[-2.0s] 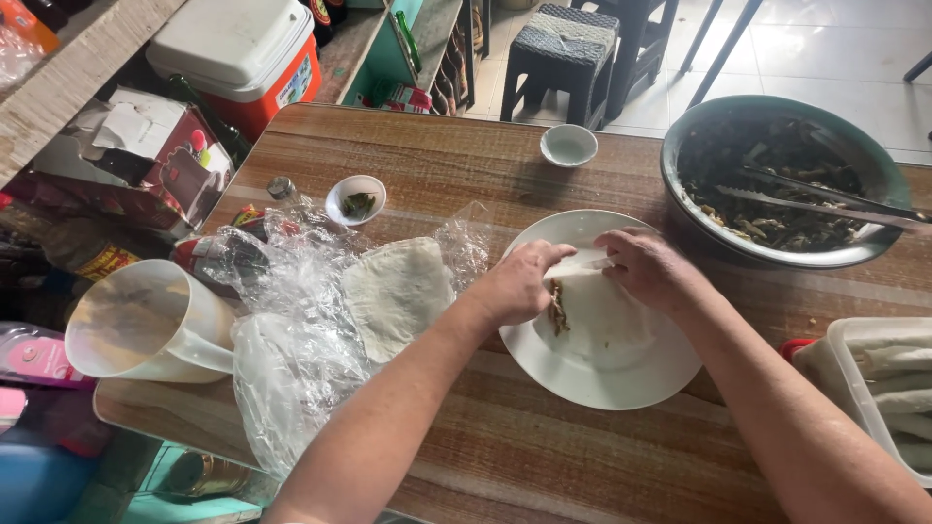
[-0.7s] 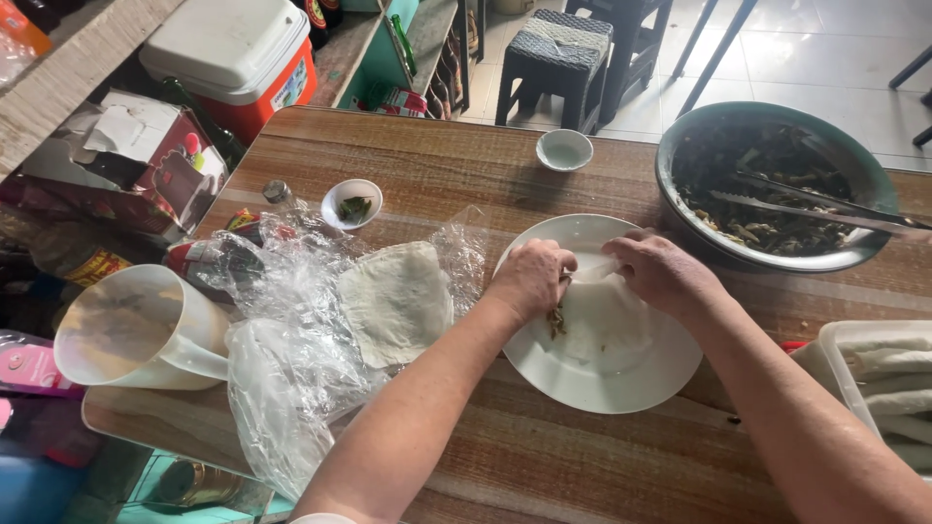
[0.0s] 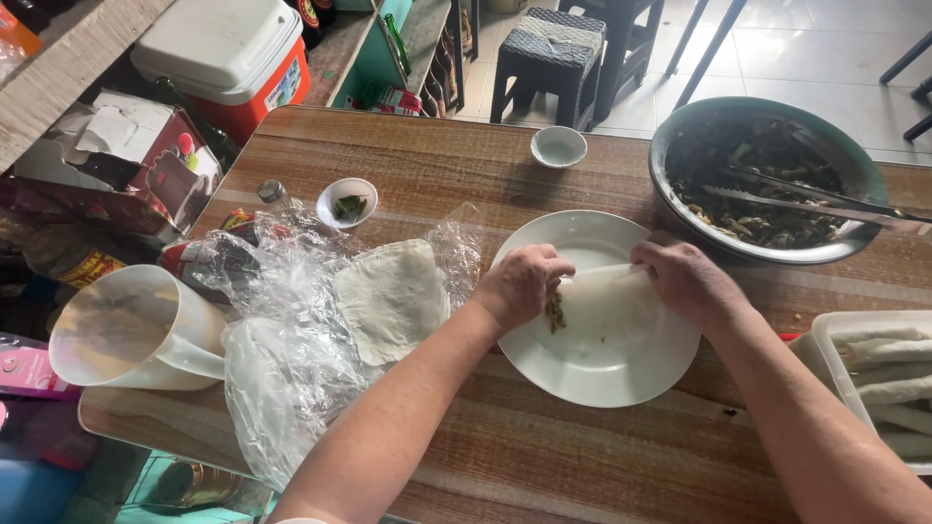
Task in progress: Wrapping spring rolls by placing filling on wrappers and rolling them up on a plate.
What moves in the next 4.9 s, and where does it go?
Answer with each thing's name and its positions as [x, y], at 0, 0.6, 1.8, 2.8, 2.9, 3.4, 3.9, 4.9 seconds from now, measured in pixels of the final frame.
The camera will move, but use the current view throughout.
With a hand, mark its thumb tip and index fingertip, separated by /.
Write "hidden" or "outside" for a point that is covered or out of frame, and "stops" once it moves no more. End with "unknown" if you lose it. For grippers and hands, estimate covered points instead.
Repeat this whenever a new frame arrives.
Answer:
left hand: [560, 278]/[571, 274] [557, 297]/[557, 292] [557, 324]/[559, 302] [583, 319]/[568, 312] [582, 321]/[572, 313] [570, 324]/[564, 312] [566, 317]/[565, 304] [578, 262]/[579, 261]
right hand: [645, 261]/[631, 259] [652, 283]/[633, 273] [557, 226]/[532, 213] [644, 249]/[639, 230] [639, 250]/[628, 235] [623, 320]/[619, 322] [607, 316]/[606, 303] [641, 261]/[629, 251]

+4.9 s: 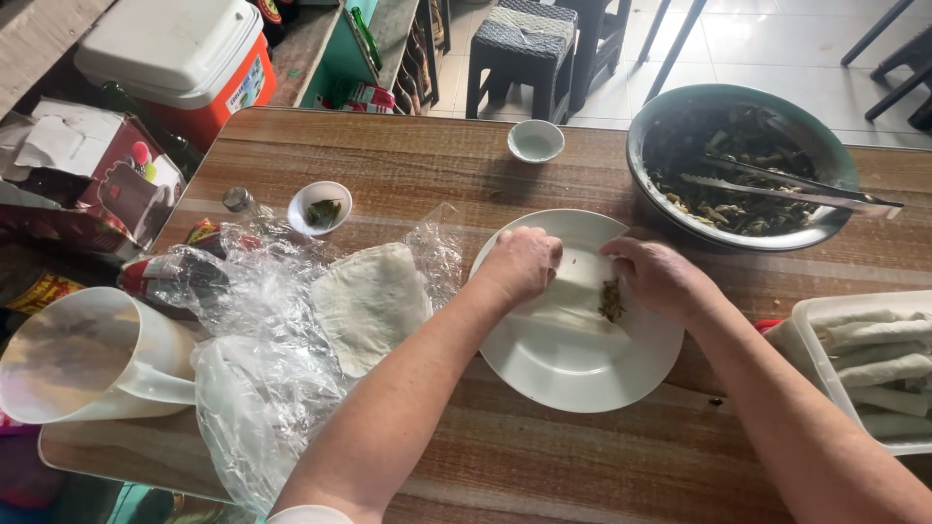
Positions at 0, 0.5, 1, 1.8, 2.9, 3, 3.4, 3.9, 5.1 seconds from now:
white round plate: [577, 310] [577, 310] [577, 310] [570, 310] [557, 279] stops
spring roll wrapper with filling: [574, 291] [572, 302] [573, 304] [566, 301] [550, 281] [551, 281] [554, 280] [556, 282] [547, 257]
left hand: [553, 260]/[554, 259] [552, 273]/[559, 270] [562, 323]/[549, 281] [560, 304]/[552, 307] [540, 303]/[548, 273] [545, 304]/[547, 271] [553, 307]/[552, 267] [551, 305]/[552, 274] [544, 281]/[548, 238]
right hand: [615, 257]/[604, 247] [608, 273]/[602, 266] [623, 289]/[602, 285] [640, 260]/[639, 237] [580, 298]/[566, 283] [580, 297]/[566, 283] [576, 301]/[566, 277] [571, 288]/[558, 269] [564, 263]/[548, 230]

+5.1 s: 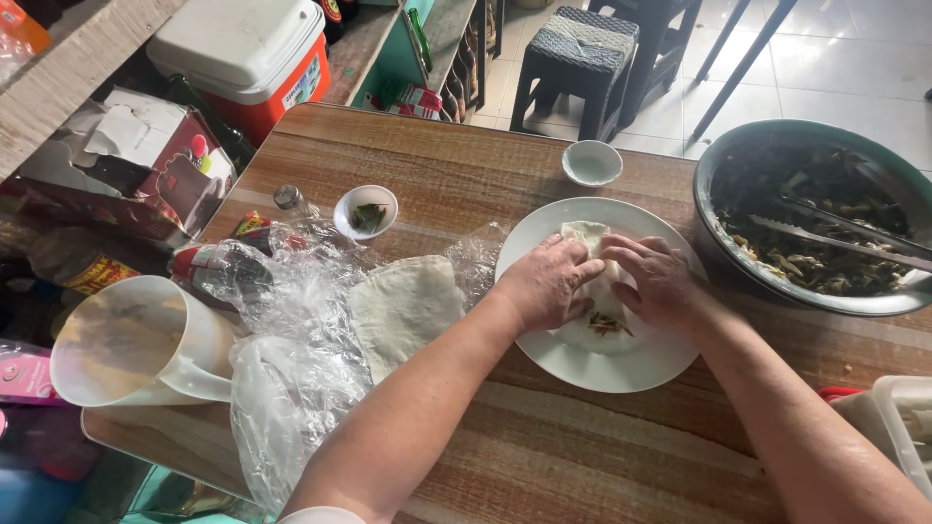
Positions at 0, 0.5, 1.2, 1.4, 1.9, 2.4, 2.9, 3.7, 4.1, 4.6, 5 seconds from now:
right hand: [613, 289]/[599, 253] [611, 287]/[599, 251] [598, 173]/[579, 159] [604, 185]/[573, 177] [597, 229]/[571, 226] [614, 251]/[588, 242] [589, 198]/[572, 195] [615, 239]/[585, 234] [609, 241]/[579, 231] [598, 252]/[568, 232] [630, 242]/[596, 233]

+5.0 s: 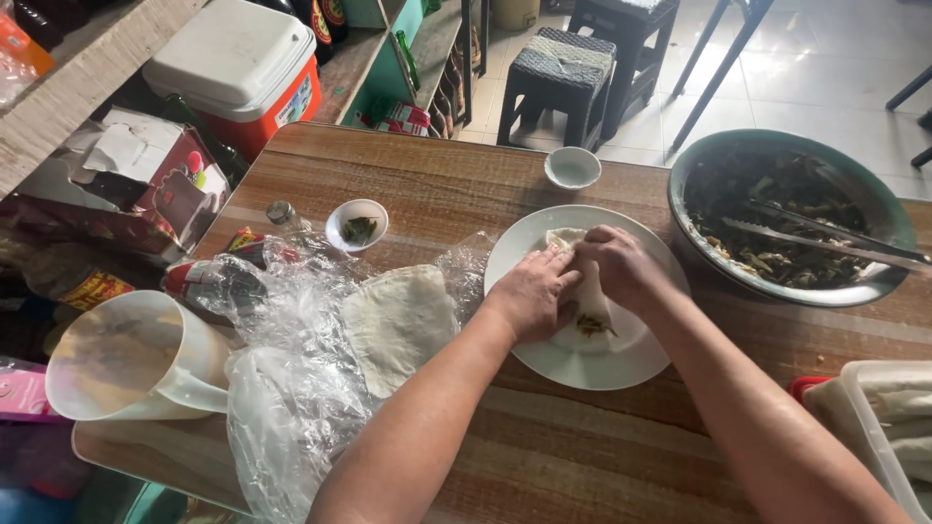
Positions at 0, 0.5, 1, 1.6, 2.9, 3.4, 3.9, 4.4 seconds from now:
left hand: [575, 311]/[578, 271] [576, 310]/[580, 270] [580, 304]/[578, 269] [578, 303]/[580, 273] [577, 316]/[576, 266] [570, 351]/[574, 328] [565, 334]/[565, 332] [578, 319]/[566, 321]
right hand: [608, 249]/[576, 242] [606, 255]/[579, 248] [601, 321]/[591, 314] [588, 325]/[575, 325] [604, 338]/[587, 323] [601, 337]/[591, 326] stops

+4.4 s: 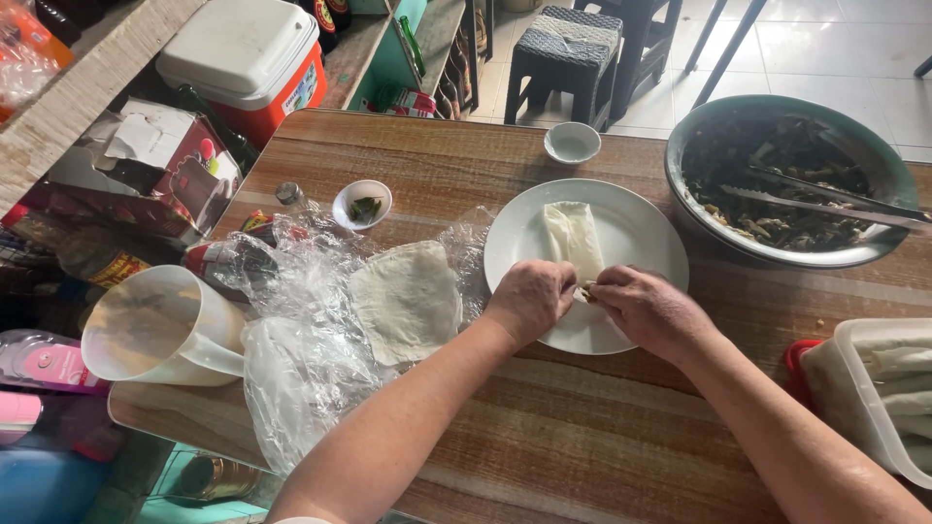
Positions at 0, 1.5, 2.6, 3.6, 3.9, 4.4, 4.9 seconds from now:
left hand: [578, 288]/[566, 290] [566, 264]/[579, 261] [561, 275]/[575, 256] [575, 282]/[582, 256] [577, 284]/[583, 255] [576, 286]/[582, 256] [578, 292]/[584, 255]
right hand: [598, 302]/[586, 295] [603, 268]/[597, 265] [606, 248]/[584, 227] [597, 301]/[583, 291] [592, 321]/[577, 305] [593, 322]/[567, 311] [578, 310]/[574, 299]

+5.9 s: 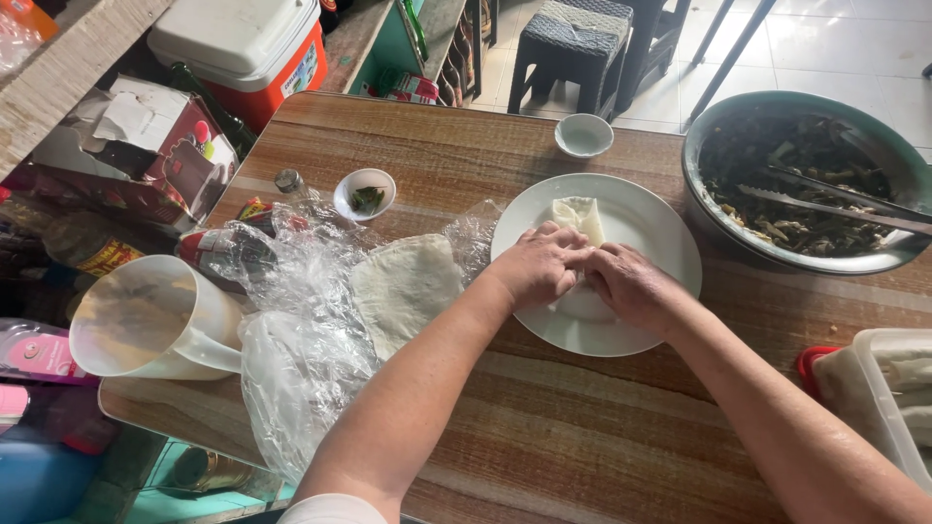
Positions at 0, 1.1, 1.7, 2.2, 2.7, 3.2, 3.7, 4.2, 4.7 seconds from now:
right hand: [587, 277]/[585, 269] [604, 296]/[594, 283] [594, 279]/[592, 278] [599, 273]/[597, 273] [596, 273]/[595, 266] [596, 286]/[591, 278] [597, 270]/[591, 270] [594, 266]/[589, 265] [590, 270]/[581, 264]

